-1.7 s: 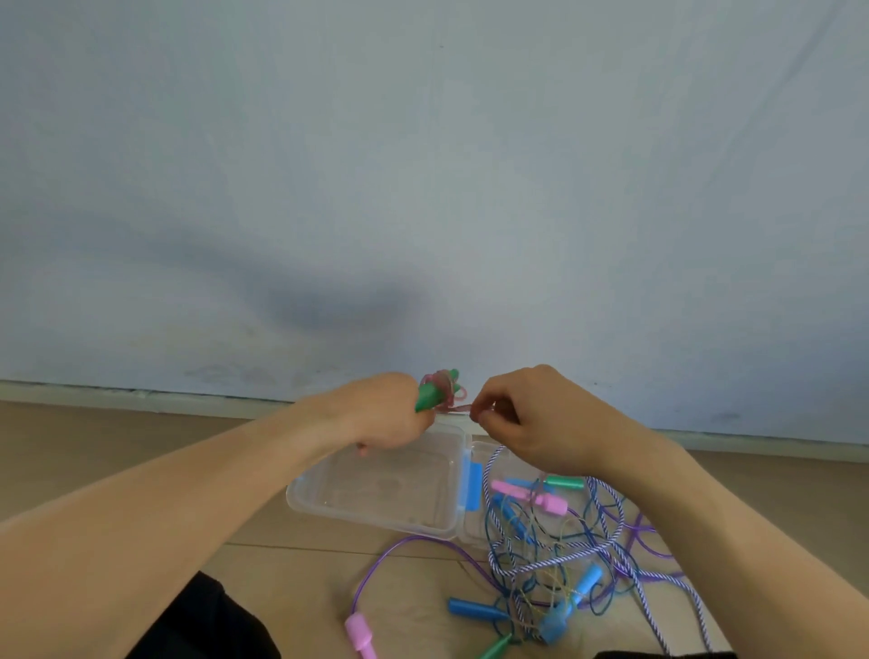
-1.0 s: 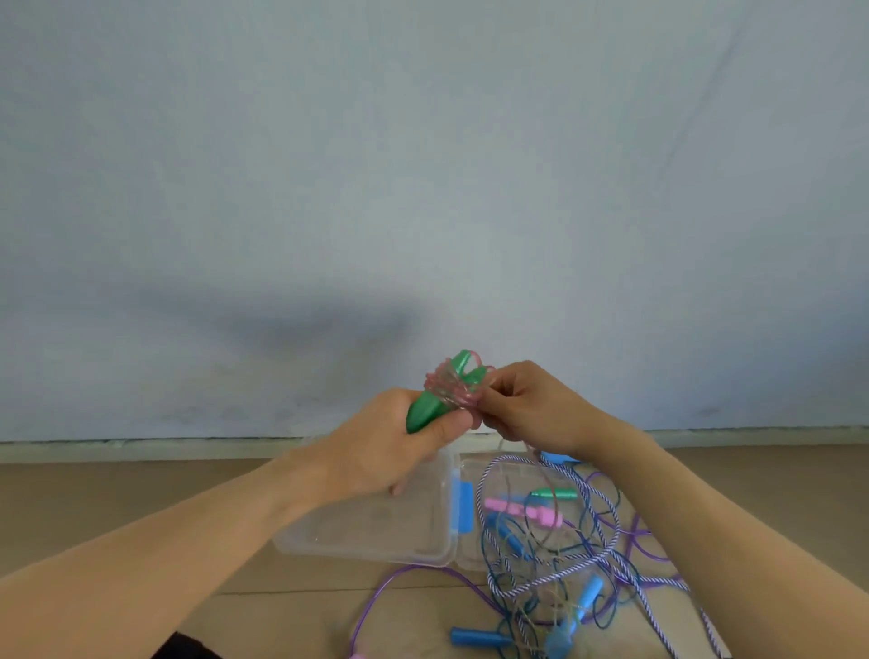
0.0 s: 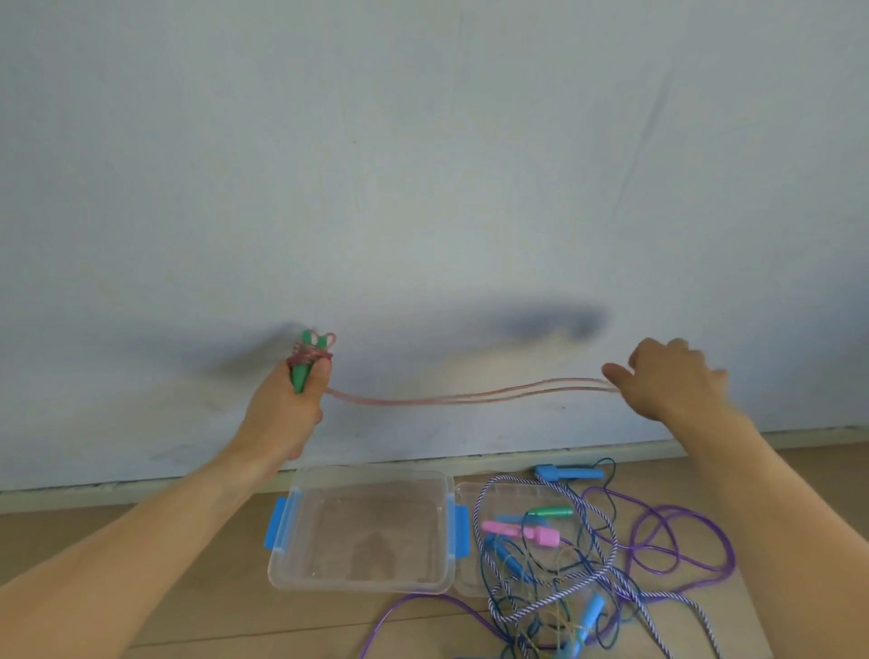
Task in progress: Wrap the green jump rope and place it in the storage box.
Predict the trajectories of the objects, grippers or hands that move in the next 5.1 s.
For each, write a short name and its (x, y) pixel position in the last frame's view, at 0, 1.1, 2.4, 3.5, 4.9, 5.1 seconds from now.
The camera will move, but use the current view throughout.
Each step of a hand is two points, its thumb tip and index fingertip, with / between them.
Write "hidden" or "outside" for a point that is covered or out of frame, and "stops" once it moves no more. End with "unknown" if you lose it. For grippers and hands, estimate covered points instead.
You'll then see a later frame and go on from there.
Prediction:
green-handled jump rope with pink cord: (308, 357) (425, 498) (404, 399) (425, 414) (449, 506) (430, 481)
left hand: (325, 353)/(326, 363) (439, 446)/(415, 518) (395, 389)/(414, 410) (428, 381)/(458, 453) (455, 423)/(448, 530) (436, 430)/(429, 505)
right hand: (613, 364)/(646, 371) (440, 476)/(435, 474) (436, 436)/(422, 454) (454, 421)/(470, 460) (446, 464)/(453, 471) (441, 475)/(454, 482)

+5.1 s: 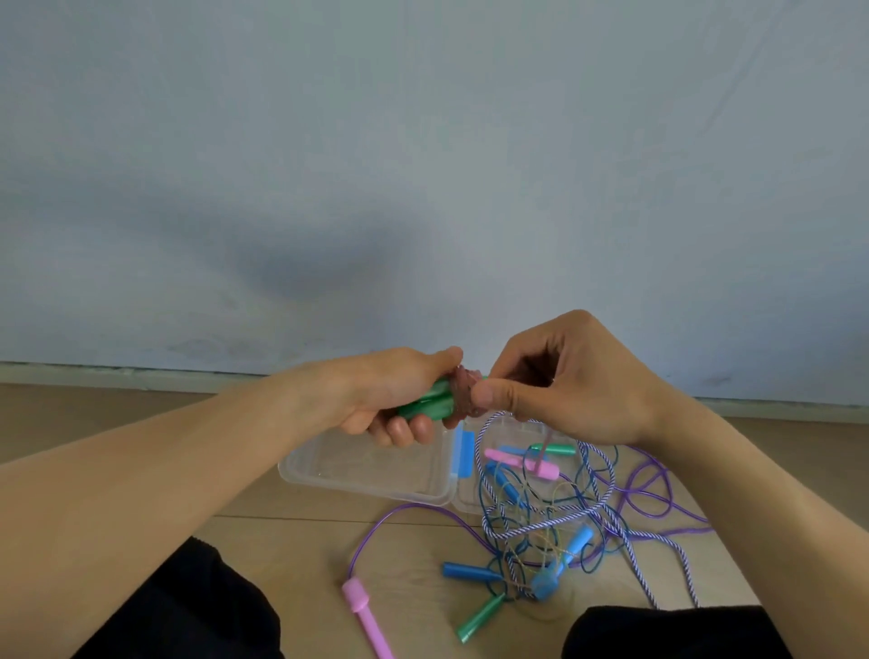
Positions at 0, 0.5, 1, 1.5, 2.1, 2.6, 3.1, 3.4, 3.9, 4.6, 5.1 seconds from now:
green-handled jump rope with pink cord: (455, 397) (448, 307) (489, 430) (482, 339) (468, 393) (495, 455) (477, 342) (471, 325) (456, 349) (446, 312) (439, 339)
left hand: (463, 348)/(448, 421) (441, 280)/(441, 317) (508, 383)/(489, 431) (496, 295)/(497, 360) (475, 363)/(463, 392) (539, 404)/(485, 471) (479, 302)/(483, 356) (469, 303)/(482, 311) (484, 368)/(471, 334) (462, 319)/(468, 344) (462, 315)/(476, 335)
right hand: (471, 389)/(484, 398) (527, 348)/(530, 367) (489, 385)/(508, 387) (495, 319)/(515, 368) (467, 401)/(482, 416) (488, 397)/(503, 397) (507, 351)/(502, 378) (514, 324)/(497, 326) (484, 333)/(476, 344) (489, 318)/(490, 295) (471, 333)/(487, 290)

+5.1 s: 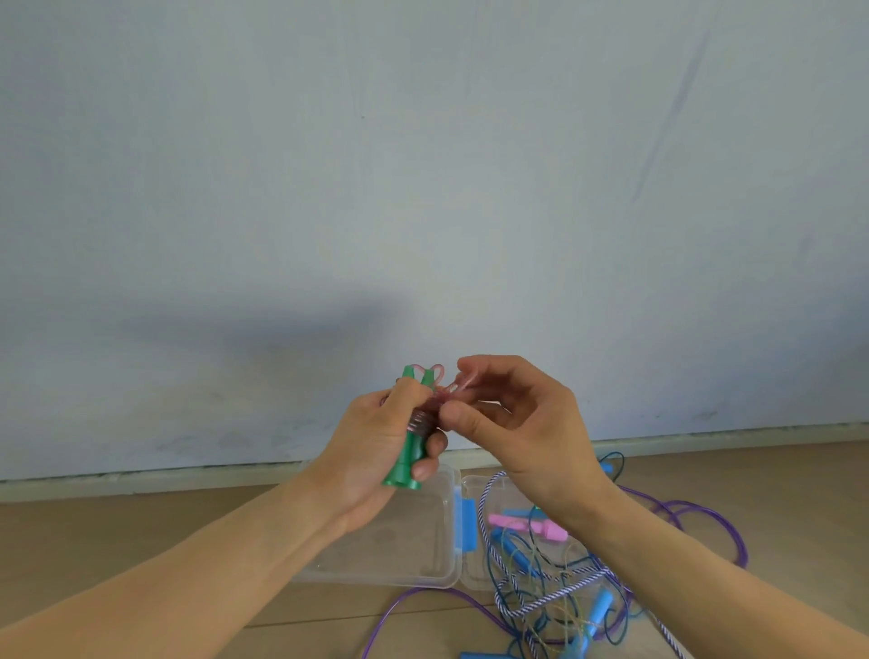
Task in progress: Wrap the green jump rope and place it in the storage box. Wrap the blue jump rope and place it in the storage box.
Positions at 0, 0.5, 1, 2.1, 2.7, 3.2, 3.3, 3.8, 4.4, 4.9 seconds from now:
green-handled jump rope with pink cord: (418, 421) (425, 434) (422, 421) (430, 429) (441, 453) (410, 453) (401, 463) (351, 508) (342, 526) (335, 542)
left hand: (438, 395)/(454, 412) (444, 394)/(460, 421) (435, 392)/(463, 410) (452, 445)/(436, 455) (457, 466)/(433, 477) (428, 472)/(441, 439) (397, 472)/(397, 417) (319, 513)/(301, 522) (452, 523)/(436, 527) (547, 631)/(530, 608)
right hand: (447, 415)/(458, 371) (443, 413)/(447, 385) (474, 380)/(471, 369) (455, 436)/(446, 392) (471, 400)/(484, 413) (464, 389)/(463, 409) (437, 414)/(439, 429) (347, 513)/(350, 517) (542, 527)/(537, 543) (599, 616)/(594, 597)

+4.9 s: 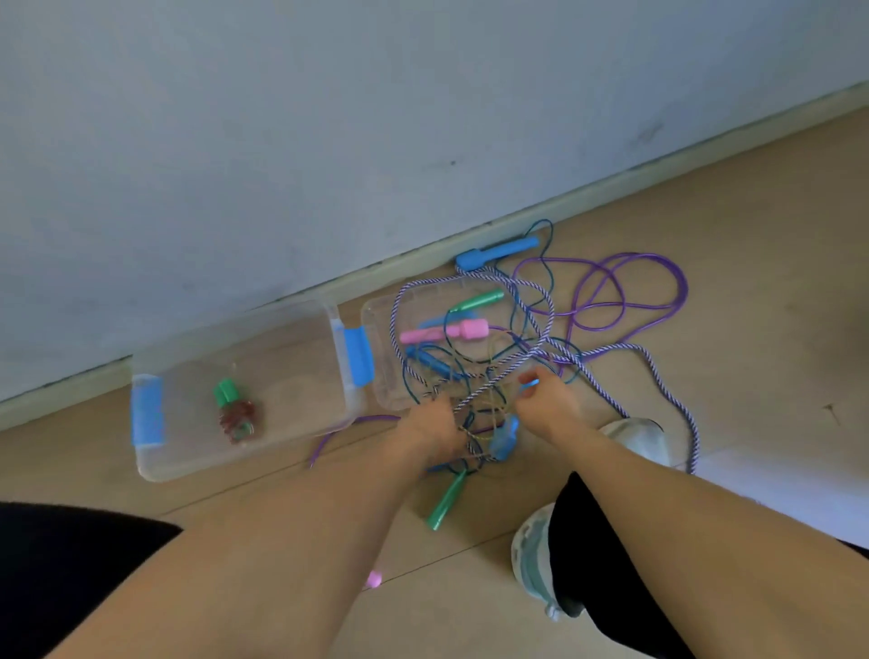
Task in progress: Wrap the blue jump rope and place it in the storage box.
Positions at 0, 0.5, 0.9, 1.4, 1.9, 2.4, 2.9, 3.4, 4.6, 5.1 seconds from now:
blue-handled jump rope with tan cord: (468, 414) (468, 414) (458, 486) (497, 452) (389, 173) (395, 254) (371, 297) (342, 286) (447, 307) (383, 359)
left hand: (467, 432)/(452, 414) (383, 473)/(364, 461) (411, 496)/(393, 478) (505, 518)/(472, 401) (310, 484)/(303, 507) (69, 298)/(112, 376) (2, 358)/(32, 381) outside outside outside/(2, 299)
right hand: (525, 400)/(522, 383) (477, 440)/(488, 435) (476, 478)/(480, 473) (466, 519)/(469, 510) unknown

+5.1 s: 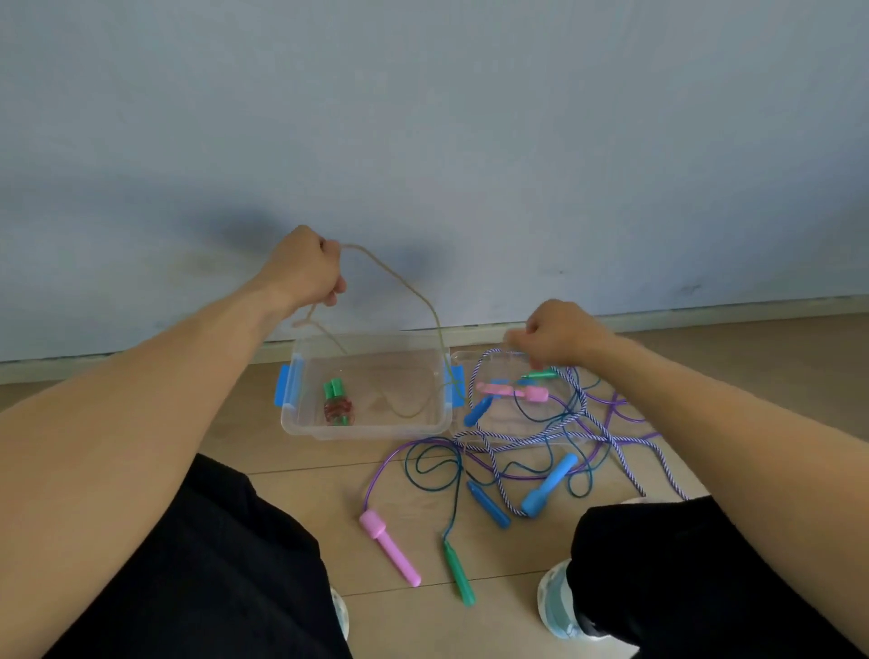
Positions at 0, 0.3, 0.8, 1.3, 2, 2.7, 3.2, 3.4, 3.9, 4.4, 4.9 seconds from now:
blue-handled jump rope with tan cord: (459, 397) (453, 451) (460, 462) (462, 462) (476, 261) (422, 318) (414, 347) (397, 326) (342, 224) (331, 266) (382, 323)
left hand: (330, 243)/(337, 276) (360, 276)/(366, 287) (375, 307)/(381, 304) (372, 312)/(370, 317) (485, 298)/(476, 363) (467, 253)/(460, 296) (455, 316)/(444, 334) (446, 300)/(442, 317) (345, 153)/(349, 161) (325, 207)/(331, 216) (418, 293)/(420, 302)
right hand: (518, 337)/(538, 366) (472, 428)/(487, 441) (456, 508)/(497, 485) (472, 494)/(478, 487) (492, 222)/(490, 211) (462, 306)/(448, 294) (598, 178)/(590, 190) (539, 262)/(542, 251) (536, 290)/(545, 304) (703, 141)/(662, 182) (663, 220)/(706, 193)

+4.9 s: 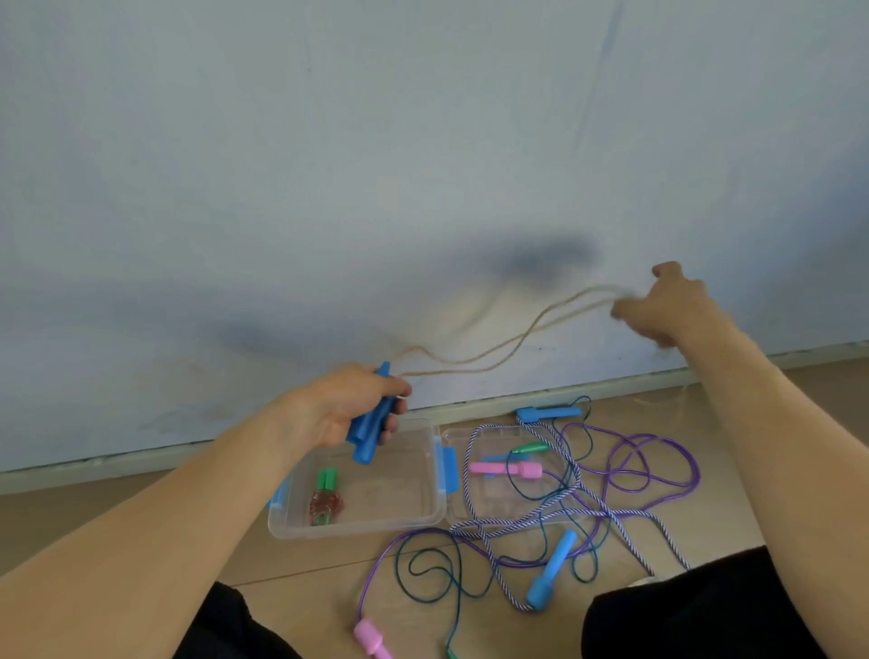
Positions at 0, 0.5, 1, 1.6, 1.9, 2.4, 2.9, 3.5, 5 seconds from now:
blue-handled jump rope with tan cord: (372, 420) (414, 428) (426, 386) (418, 330) (426, 406) (438, 432) (434, 343) (414, 374) (467, 448)
left hand: (405, 390)/(407, 398) (470, 419)/(465, 434) (459, 394)/(435, 420) (447, 340)/(431, 366) (421, 423)/(409, 406) (446, 458)/(428, 442) (462, 388)/(443, 386) (391, 387)/(382, 377) (438, 452)/(438, 445)
right hand: (623, 309)/(657, 282) (442, 384)/(450, 403) (452, 355)/(462, 377) (445, 343)/(431, 364) (432, 414)/(458, 424) (435, 465)/(468, 400) (452, 338)/(438, 334) (440, 392)/(451, 404) (469, 418)/(484, 415)

